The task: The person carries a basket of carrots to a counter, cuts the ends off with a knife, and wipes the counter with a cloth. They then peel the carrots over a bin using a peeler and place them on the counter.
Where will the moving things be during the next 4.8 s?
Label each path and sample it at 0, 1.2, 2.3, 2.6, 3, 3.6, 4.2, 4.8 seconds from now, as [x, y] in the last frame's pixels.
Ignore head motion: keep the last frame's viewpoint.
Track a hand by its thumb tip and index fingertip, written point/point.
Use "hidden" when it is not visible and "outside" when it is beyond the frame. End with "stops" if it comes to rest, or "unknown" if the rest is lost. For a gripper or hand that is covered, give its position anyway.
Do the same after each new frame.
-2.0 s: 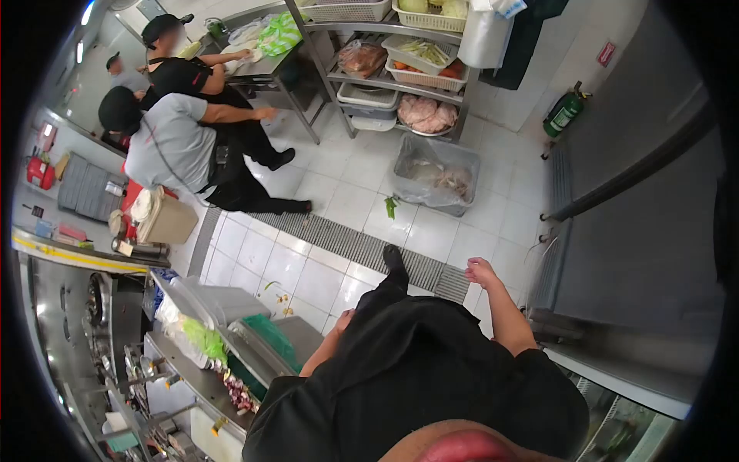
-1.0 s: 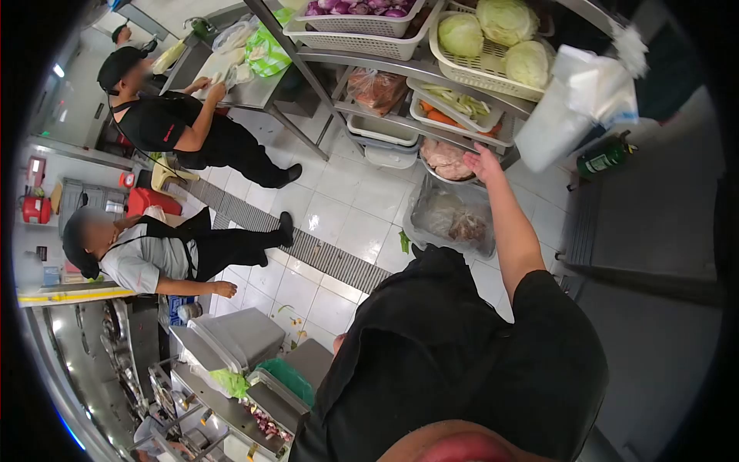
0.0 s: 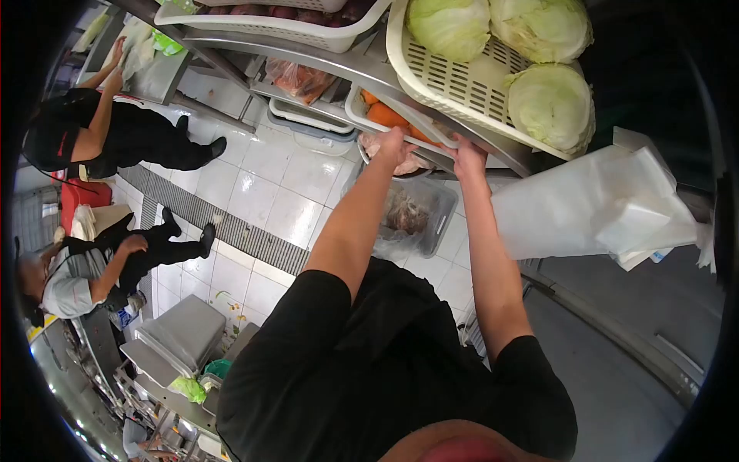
white plastic basket of carrots: [398, 122] [373, 183] [315, 457] outside outside outside [223, 453] outside
small white tray of green vegetable strips: [423, 125] [403, 99] hidden hidden hidden hidden hidden hidden
left hand: [406, 122]/[400, 119] [340, 216]/[338, 204] outside/[340, 461] outside outside outside outside outside
right hand: [456, 128]/[464, 119] [433, 151]/[448, 150] [270, 461]/[263, 458] outside outside outside [225, 459]/[222, 457] outside

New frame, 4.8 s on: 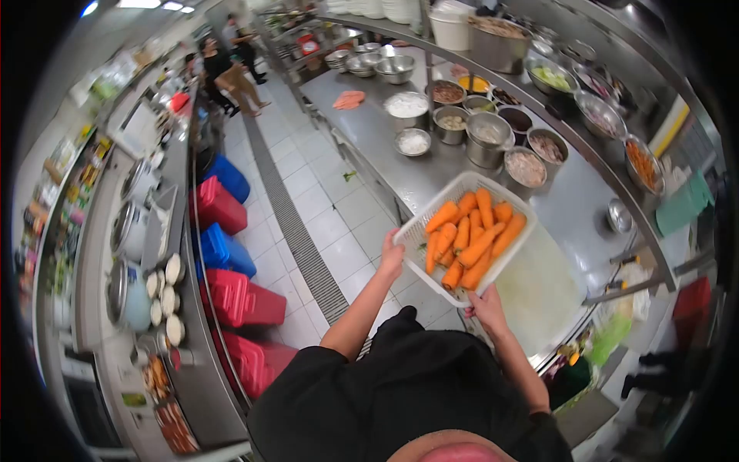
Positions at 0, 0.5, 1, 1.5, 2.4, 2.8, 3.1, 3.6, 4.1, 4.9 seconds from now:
white plastic basket of carrots: [466, 238] [456, 211] stops
kitchen knife with yellow handle: [567, 352] [567, 352] [562, 349] [570, 355] [547, 313] [538, 332] [549, 324] [530, 331] [527, 328] [547, 304]
orange carrot: hidden hidden hidden hidden hidden [504, 192] [533, 274] [518, 301] [519, 303] [532, 296]
left hand: [404, 248]/[400, 228] [401, 208]/[399, 189] [395, 214]/[388, 197] [464, 228]/[467, 213] [510, 214]/[505, 202] [514, 208]/[514, 193] [531, 280]/[545, 268] [518, 309]/[531, 302] [517, 310]/[530, 301] [520, 296]/[538, 283]
right hand: [468, 287]/[476, 282] [456, 265]/[463, 264] [567, 348]/[575, 343] [561, 381]/[574, 371] [534, 344]/[539, 345] [519, 359]/[524, 360] [528, 355]/[540, 350] [510, 362]/[515, 363] [515, 363]/[519, 360] [532, 333]/[536, 334]

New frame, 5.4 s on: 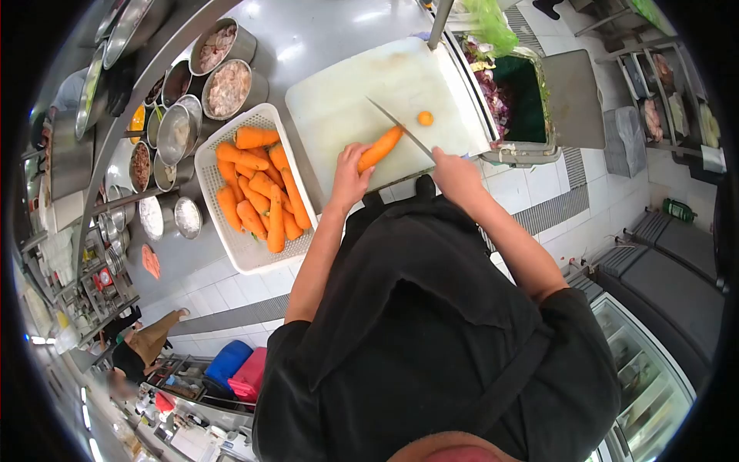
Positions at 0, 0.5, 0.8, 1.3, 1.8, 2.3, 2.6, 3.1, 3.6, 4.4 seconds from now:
kitchen knife with yellow handle: [403, 129] [465, 99] [427, 116] [424, 110] [424, 113] [423, 112] [422, 113] [422, 118] [410, 147] [372, 131]
orange carrot: [379, 149] [328, 75] [285, 51] stops
thick orange carrot: hidden hidden hidden hidden hidden hidden hidden [208, 185] [381, 157] [378, 152]
left hand: [373, 168]/[371, 144] [343, 81]/[323, 72] [300, 52]/[283, 46] [228, 176]/[212, 179] [208, 210]/[199, 211] [233, 163]/[214, 147] [238, 164]/[225, 153] [220, 178]/[192, 173] [388, 162]/[379, 139] [387, 159]/[379, 138]
right hand: [445, 167]/[443, 160] [480, 142]/[485, 136] [456, 154]/[462, 150] [450, 150]/[456, 145] [450, 151]/[456, 145] [451, 150]/[457, 144] [448, 151]/[455, 145] [453, 155]/[458, 149] [453, 178]/[454, 170] [415, 157]/[414, 154]

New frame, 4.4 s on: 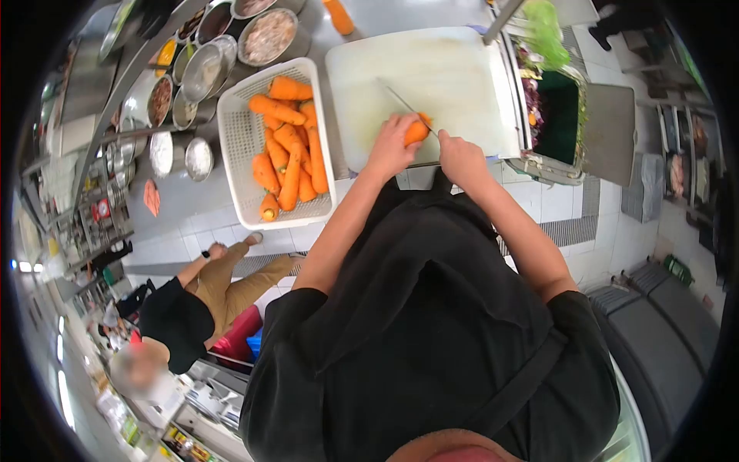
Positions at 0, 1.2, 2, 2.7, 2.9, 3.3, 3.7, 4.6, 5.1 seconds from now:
kitchen knife with yellow handle: [410, 109] [428, 93] [463, 88] stops
thick orange carrot: [412, 132] [405, 127] [368, 12] stops
round carrot end piece: hidden [448, 104] [485, 96] stops
left hand: [419, 141]/[416, 117] [397, 145]/[390, 120] [383, 18]/[361, 5] [238, 128]/[234, 121] [268, 115]/[258, 106] [312, 112]/[299, 100] [319, 145]/[313, 129] [262, 170]/[257, 166] [284, 205]/[264, 195]
right hand: [448, 146]/[448, 142] [454, 131]/[458, 122] [479, 133]/[483, 129] stops

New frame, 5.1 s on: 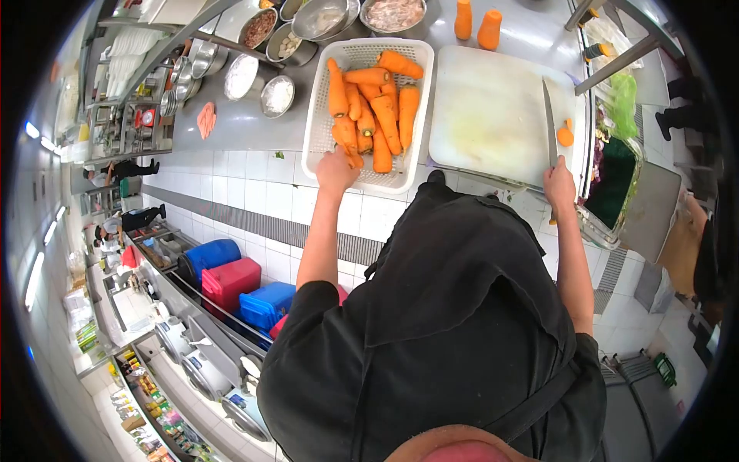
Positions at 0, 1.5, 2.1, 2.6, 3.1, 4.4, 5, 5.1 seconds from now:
kitchen knife with yellow handle: [550, 122] [529, 132] [529, 167] [513, 122] [561, 155] [554, 132] stops
short orange carrot: [351, 162] [504, 140] [502, 143] [499, 139] [526, 52] [522, 42] stops
long orange carrot: [387, 125] [387, 125] [387, 125] [387, 125] [387, 125] [387, 125] [348, 144] [340, 137]
left hand: [355, 166]/[337, 151] [509, 150]/[511, 129] [506, 150]/[511, 131] [497, 148]/[505, 129] [534, 44]/[537, 42] [364, 149]/[349, 131] [334, 159]/[332, 144] [327, 158]/[324, 140]
right hand: [550, 166]/[557, 161] [542, 178]/[546, 170] [543, 217]/[545, 211] [527, 168]/[530, 160] [565, 202]/[570, 200] [554, 177]/[560, 174] stops

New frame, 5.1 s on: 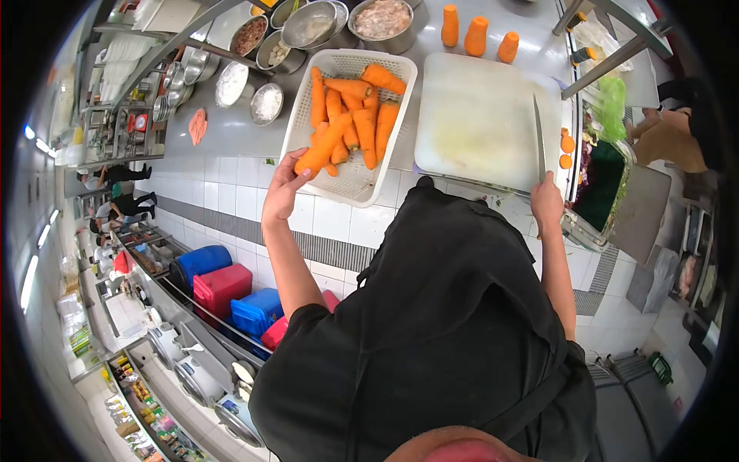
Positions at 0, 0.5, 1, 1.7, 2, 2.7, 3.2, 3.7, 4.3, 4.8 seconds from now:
kitchen knife with yellow handle: [539, 137] [533, 129] [523, 133] [513, 180] [493, 136] [577, 183] [571, 181] [561, 163] [535, 146] [533, 149]
long orange carrot: [322, 147] [497, 157] [480, 146] [476, 151] [478, 151] [524, 79] [531, 58] [529, 47] stops
tapered orange carrot: hidden hidden hidden hidden hidden hidden hidden hidden [311, 106] [479, 147]
left hand: [312, 166]/[310, 148] [482, 168]/[493, 151] [497, 157]/[489, 129] [488, 156]/[493, 140] [489, 155]/[493, 139] [534, 80]/[530, 70] [544, 48]/[545, 38] [407, 93]/[401, 80] [296, 118]/[302, 110] [455, 160]/[465, 142]
right hand: [540, 182]/[546, 178] [533, 173]/[543, 175] [533, 177]/[538, 171] [530, 222]/[532, 217] [508, 180]/[510, 174] [569, 224]/[576, 220] [562, 219]/[567, 218] [561, 208]/[567, 204] [537, 190]/[545, 185] [538, 193]/[544, 189]

